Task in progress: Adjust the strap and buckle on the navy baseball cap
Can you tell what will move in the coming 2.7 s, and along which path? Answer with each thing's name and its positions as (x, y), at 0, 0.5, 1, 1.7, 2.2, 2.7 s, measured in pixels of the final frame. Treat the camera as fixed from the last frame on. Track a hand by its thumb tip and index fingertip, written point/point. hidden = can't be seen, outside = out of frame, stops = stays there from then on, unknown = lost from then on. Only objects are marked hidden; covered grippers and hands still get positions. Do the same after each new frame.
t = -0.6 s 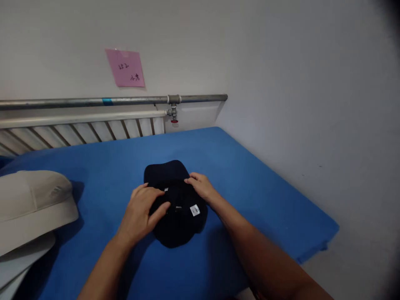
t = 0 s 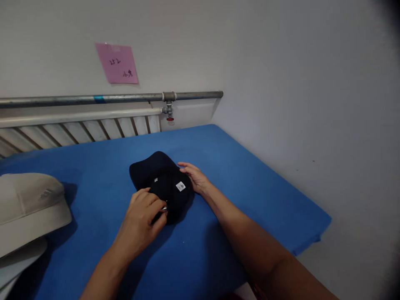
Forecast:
navy baseball cap: (162, 183) (155, 183) (156, 190) (154, 194) (153, 198) (153, 197)
left hand: (166, 210)/(167, 208) (160, 212)/(158, 211) (148, 213)/(150, 214) (139, 211)/(140, 212) (140, 214)/(145, 204) (142, 207)/(147, 206)
right hand: (179, 170)/(177, 165) (169, 205)/(163, 199) (170, 209)/(168, 206) (175, 199)/(177, 199) (176, 194)/(178, 196) (176, 192)/(177, 194)

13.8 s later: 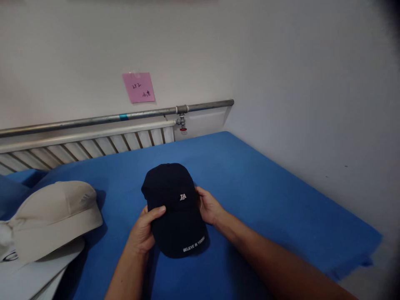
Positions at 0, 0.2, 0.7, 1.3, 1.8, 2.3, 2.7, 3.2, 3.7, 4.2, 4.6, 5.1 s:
navy baseball cap: (174, 208) (174, 209) (167, 199) (169, 200) (169, 201) (170, 201) (167, 206) (171, 211) (172, 218) stops
left hand: (167, 205)/(165, 195) (167, 205)/(166, 198) (166, 197)/(165, 192) (169, 200)/(168, 195) (170, 200)/(169, 195) (170, 200)/(170, 195) (154, 193)/(158, 190) (152, 200)/(156, 195) (154, 199)/(152, 193) (144, 197)/(144, 188) (147, 202)/(144, 195) (146, 203)/(145, 196)
right hand: (190, 187)/(187, 189) (190, 187)/(186, 189) (188, 194)/(185, 190) (183, 202)/(183, 194) (184, 201)/(184, 200) (186, 198)/(186, 201) (190, 191)/(188, 193) (191, 186)/(186, 190) (192, 187)/(189, 193) (194, 185)/(190, 188) (194, 184)/(187, 188) (197, 180)/(188, 180)

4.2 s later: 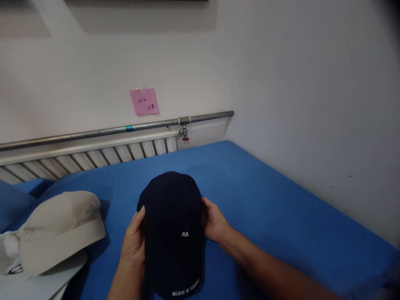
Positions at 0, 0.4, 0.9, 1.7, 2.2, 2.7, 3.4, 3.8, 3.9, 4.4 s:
navy baseball cap: (173, 232) (173, 231) (173, 232) (175, 233) (175, 237) (167, 238) (184, 227) (185, 226) (183, 225) (159, 208)
left hand: (148, 208)/(147, 199) (150, 214)/(148, 206) (149, 214)/(148, 207) (143, 206)/(150, 199) (148, 205)/(153, 201) (109, 221)/(125, 220) (150, 203)/(163, 198) (161, 208)/(165, 206) (160, 208)/(164, 205) (139, 208)/(141, 203)
right hand: (197, 196)/(193, 199) (196, 194)/(190, 199) (199, 191)/(191, 191) (197, 193)/(190, 198) (195, 195)/(188, 201) (186, 204)/(183, 213) (204, 187)/(199, 189) (205, 188)/(202, 188) (204, 188)/(201, 189) (186, 205)/(183, 207)

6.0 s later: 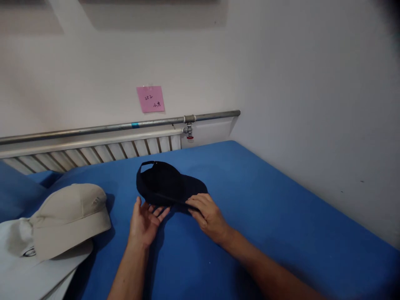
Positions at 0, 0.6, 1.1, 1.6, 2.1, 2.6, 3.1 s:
navy baseball cap: (169, 185) (176, 187) (173, 195) (173, 197) (175, 202) (169, 198) (160, 204)
left hand: (143, 196)/(153, 197) (163, 198)/(165, 196) (161, 208)/(158, 198) (160, 210)/(158, 199) (158, 206)/(153, 197) (177, 204)/(175, 198) (160, 203)/(159, 194)
right hand: (192, 208)/(183, 204) (191, 215)/(177, 207) (173, 245)/(168, 230) (182, 234)/(178, 232) (195, 205)/(195, 202) (187, 223)/(184, 216) (176, 257)/(170, 217)

